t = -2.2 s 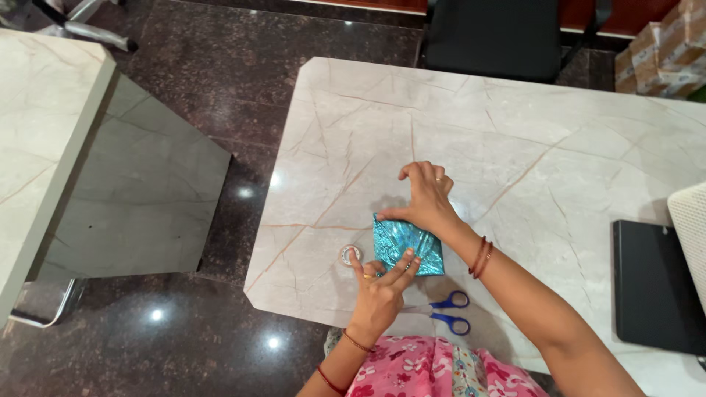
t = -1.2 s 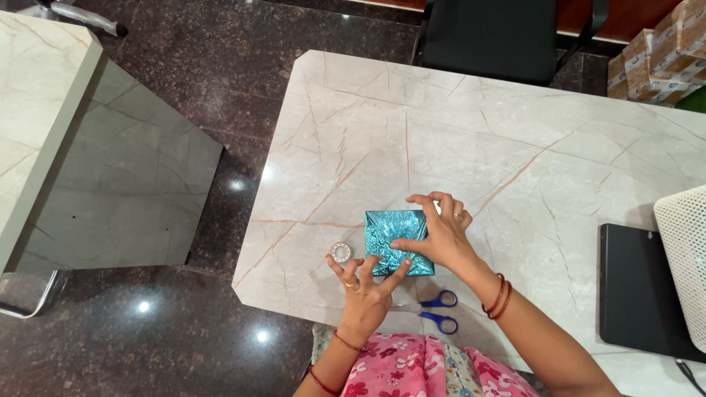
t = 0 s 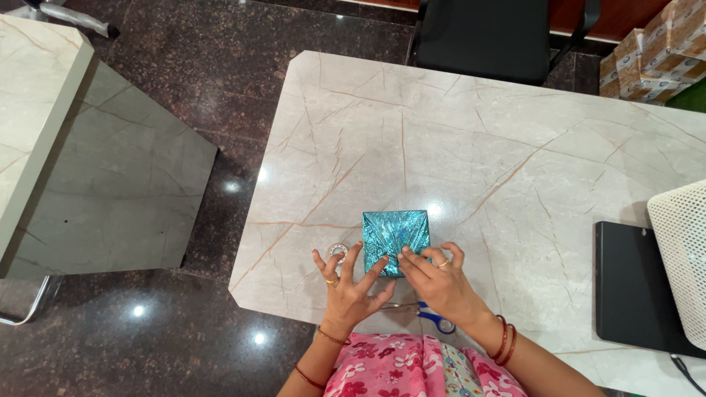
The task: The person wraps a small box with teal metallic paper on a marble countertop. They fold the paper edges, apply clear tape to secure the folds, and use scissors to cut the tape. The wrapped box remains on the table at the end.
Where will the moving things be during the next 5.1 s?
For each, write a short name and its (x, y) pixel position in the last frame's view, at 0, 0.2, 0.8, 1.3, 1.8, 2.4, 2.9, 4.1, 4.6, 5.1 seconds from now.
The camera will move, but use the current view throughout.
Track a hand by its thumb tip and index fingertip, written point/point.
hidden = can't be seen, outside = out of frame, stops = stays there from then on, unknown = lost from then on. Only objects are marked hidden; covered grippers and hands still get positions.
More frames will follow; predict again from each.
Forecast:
small roll of clear tape: (338, 253) (338, 253) (338, 253) (338, 253) (338, 253) (334, 252) (406, 240) (419, 260) (422, 265) (424, 267)
left hand: (391, 280)/(387, 260) (394, 284)/(386, 260) (393, 278)/(387, 252) (388, 275)/(382, 248) (313, 257)/(313, 239) (333, 245)/(326, 242) (406, 236)/(417, 236) (413, 256)/(426, 248) (418, 259)/(424, 251) (416, 262)/(423, 252)
right hand: (407, 276)/(401, 257) (404, 271)/(403, 258) (407, 263)/(407, 255) (397, 278)/(399, 260) (400, 281)/(401, 262) (407, 276)/(405, 259) (415, 276)/(410, 258) (422, 261)/(410, 269) (426, 265)/(420, 276) (428, 277)/(411, 269)

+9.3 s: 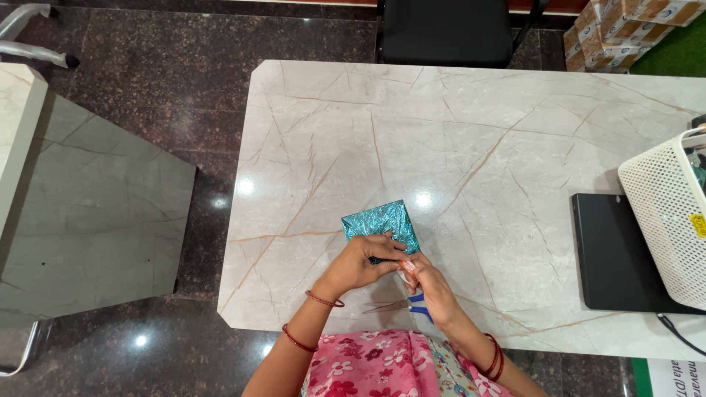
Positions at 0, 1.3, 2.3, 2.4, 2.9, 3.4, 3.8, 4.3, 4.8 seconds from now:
right hand: (415, 267)/(416, 284) (417, 271)/(411, 279) (416, 268)/(405, 279) (417, 268)/(409, 280) (418, 279)/(406, 281) (413, 278)/(407, 277) (426, 276)/(423, 269) (412, 279)/(412, 272) (415, 284)/(420, 277)

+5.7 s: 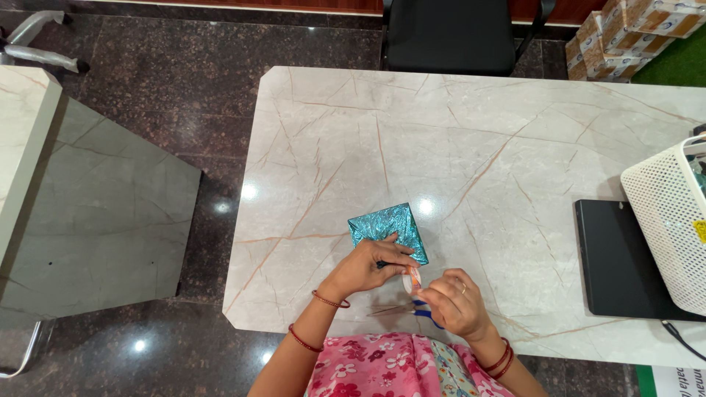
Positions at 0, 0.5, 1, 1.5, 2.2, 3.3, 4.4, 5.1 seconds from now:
small roll of clear tape: (411, 279) (430, 297) (413, 316) (441, 274) (450, 239) (437, 238) hidden hidden
left hand: (406, 273)/(419, 265) (377, 264)/(391, 222) (391, 251)/(391, 230) (382, 259)/(391, 251) (391, 274)/(392, 250) (393, 276)/(394, 251) (375, 275)/(387, 246) (379, 263)/(386, 252)
right hand: (421, 290)/(423, 290) (442, 303)/(443, 300) (415, 305)/(413, 301) (451, 254)/(445, 253) (459, 227)/(460, 227) (440, 238)/(444, 227) (391, 278)/(392, 260) (391, 266)/(395, 260)

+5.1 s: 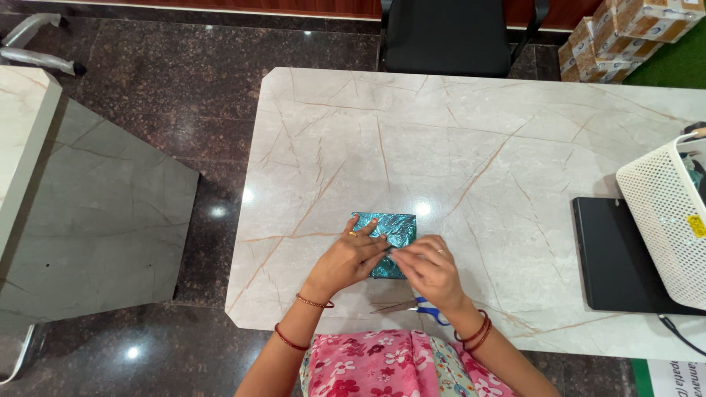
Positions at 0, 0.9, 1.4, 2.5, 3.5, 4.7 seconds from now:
small box wrapped in teal metallic paper: (384, 246) (385, 244) (382, 237) stops
left hand: (381, 257)/(387, 246) (378, 239)/(385, 232) (378, 221)/(367, 191) (371, 219)/(370, 199) (358, 226)/(358, 198) (362, 228)/(357, 199)
right hand: (393, 258)/(397, 252) (372, 281)/(397, 238) (383, 276)/(391, 229) (383, 275)/(393, 228) (371, 284)/(379, 235) (446, 219)/(442, 212)

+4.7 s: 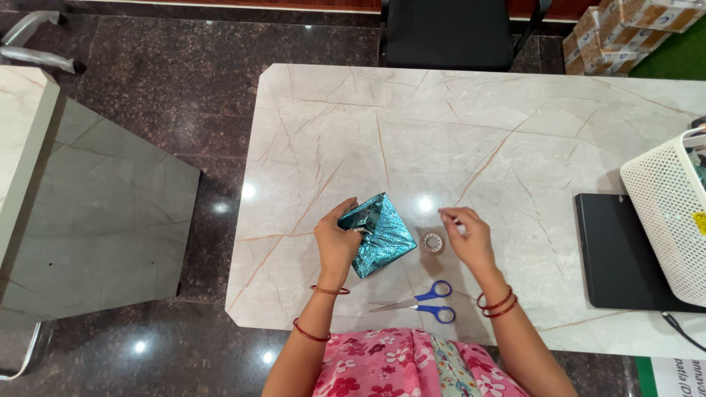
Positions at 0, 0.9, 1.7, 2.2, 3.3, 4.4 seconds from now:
small roll of clear tape: (434, 241) (434, 241) (431, 245) (427, 246) (390, 262) (373, 248)
right hand: (445, 218)/(441, 210) (449, 241)/(446, 225) (446, 253)/(447, 248) (441, 256)/(440, 255) (404, 279)/(396, 268) (396, 242)/(385, 227)

